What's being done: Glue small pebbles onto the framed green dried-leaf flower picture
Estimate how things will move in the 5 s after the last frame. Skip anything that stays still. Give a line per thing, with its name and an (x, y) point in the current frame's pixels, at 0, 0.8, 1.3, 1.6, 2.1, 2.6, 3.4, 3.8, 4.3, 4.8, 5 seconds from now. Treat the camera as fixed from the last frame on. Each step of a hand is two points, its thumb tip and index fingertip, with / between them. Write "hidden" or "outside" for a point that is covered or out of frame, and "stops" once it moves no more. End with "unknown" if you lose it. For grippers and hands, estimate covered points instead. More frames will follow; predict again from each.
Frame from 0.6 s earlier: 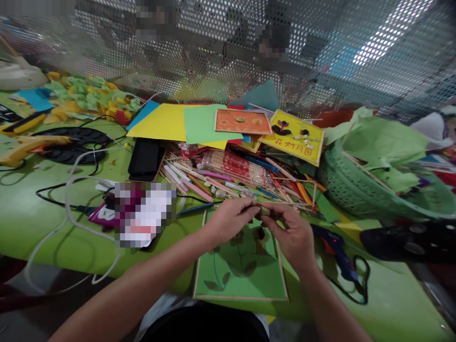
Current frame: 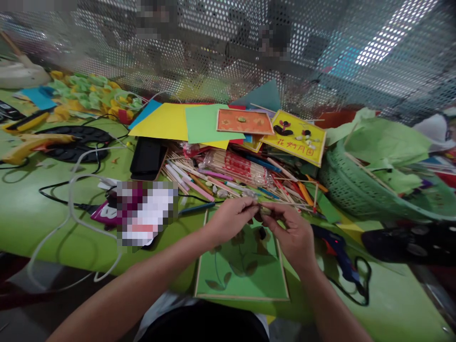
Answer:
left hand: (259, 208)/(256, 218) (259, 209)/(258, 216) (257, 208)/(254, 218) (258, 209)/(254, 217) (255, 212)/(255, 213) (256, 210)/(257, 214) (256, 210)/(258, 209) (255, 211)/(257, 212) (259, 204)/(260, 207) (260, 210)/(257, 216) (260, 210)/(257, 216)

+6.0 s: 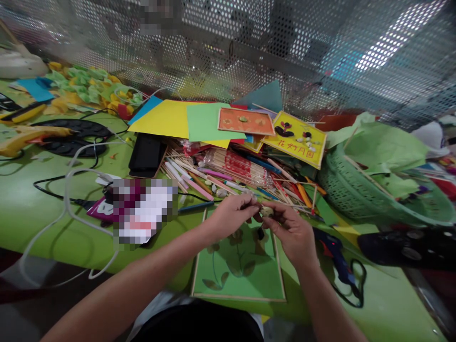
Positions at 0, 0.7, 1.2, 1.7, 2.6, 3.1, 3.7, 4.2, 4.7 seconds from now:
dark pebble with a pale underside: (266, 211) (263, 213) (267, 209) (267, 208) (264, 210) (266, 219) (265, 249) stops
left hand: (259, 209)/(257, 217) (252, 211)/(253, 215) (243, 190)/(240, 201) (242, 188)/(242, 189) (261, 214)/(264, 204) (260, 218)/(262, 206) (256, 208)/(255, 204) (257, 210)/(256, 205) (260, 213)/(257, 208)
right hand: (264, 218)/(263, 205) (262, 218)/(260, 205) (265, 215)/(264, 202) (265, 216)/(265, 202) (268, 218)/(266, 206) (265, 226)/(264, 214) (266, 255)/(263, 243) (265, 257)/(266, 248) (262, 255)/(265, 245)

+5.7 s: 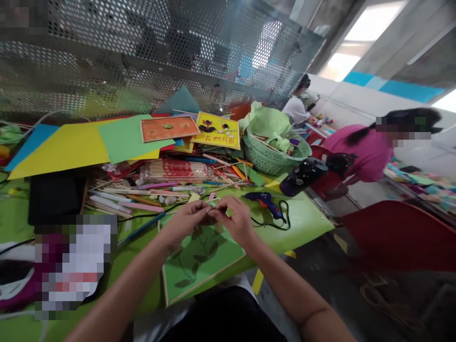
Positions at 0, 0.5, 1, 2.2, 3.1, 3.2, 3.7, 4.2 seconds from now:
blue hot glue gun: (265, 199) (265, 199) (268, 200) (240, 191) (237, 194) stops
dark pebble with a pale underside: (212, 206) (202, 200) (194, 195) stops
left hand: (217, 209)/(214, 215) (203, 198)/(208, 194) (193, 194)/(198, 188) stops
right hand: (210, 211)/(216, 213) (259, 199)/(262, 197) (272, 208)/(273, 202) (241, 201)/(233, 207) (233, 206)/(231, 213) stops

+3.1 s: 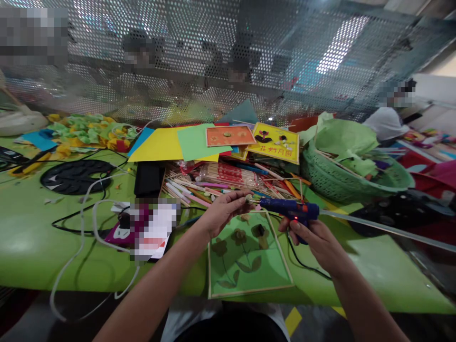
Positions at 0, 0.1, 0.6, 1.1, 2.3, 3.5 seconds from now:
blue hot glue gun: (295, 210) (295, 210) (293, 211) (296, 212) (297, 214) (383, 245)
dark pebble with a pale underside: (249, 199) (249, 199) (250, 199) (249, 200) (250, 199) (269, 242)
left hand: (250, 199)/(250, 194) (250, 199)/(250, 194) (250, 200)/(250, 195) (250, 200)/(251, 195) (251, 200)/(251, 195) (273, 241)/(270, 235)
right hand: (290, 222)/(283, 229) (290, 223)/(282, 229) (288, 222)/(283, 229) (290, 222)/(285, 230) (291, 224)/(286, 230) (360, 247)/(347, 251)

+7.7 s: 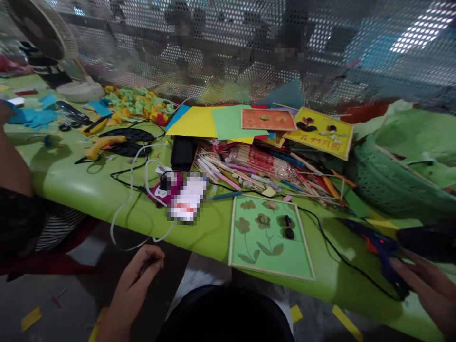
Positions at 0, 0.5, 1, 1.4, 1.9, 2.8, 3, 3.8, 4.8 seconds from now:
left hand: (161, 259)/(159, 262) (156, 255)/(155, 263) (164, 262)/(165, 259) (192, 285)/(197, 290) (257, 239)/(260, 241) (251, 174)/(250, 175) (251, 173)/(250, 174) (279, 180)/(278, 179) (285, 184)/(284, 179)

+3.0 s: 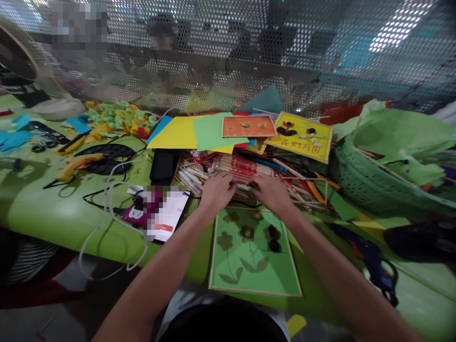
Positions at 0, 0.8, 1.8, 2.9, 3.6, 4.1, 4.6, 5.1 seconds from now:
left hand: (233, 184)/(233, 185) (258, 193)/(258, 190) (263, 197)/(264, 190) (253, 189)/(257, 183) (259, 195)/(256, 183) (260, 191)/(260, 188) stops
right hand: (253, 188)/(249, 185) (259, 188)/(259, 187) (258, 192)/(256, 189) (283, 179)/(281, 177) (260, 193)/(261, 188) (263, 188)/(263, 189) (260, 192)/(261, 191) (263, 191)/(261, 195)

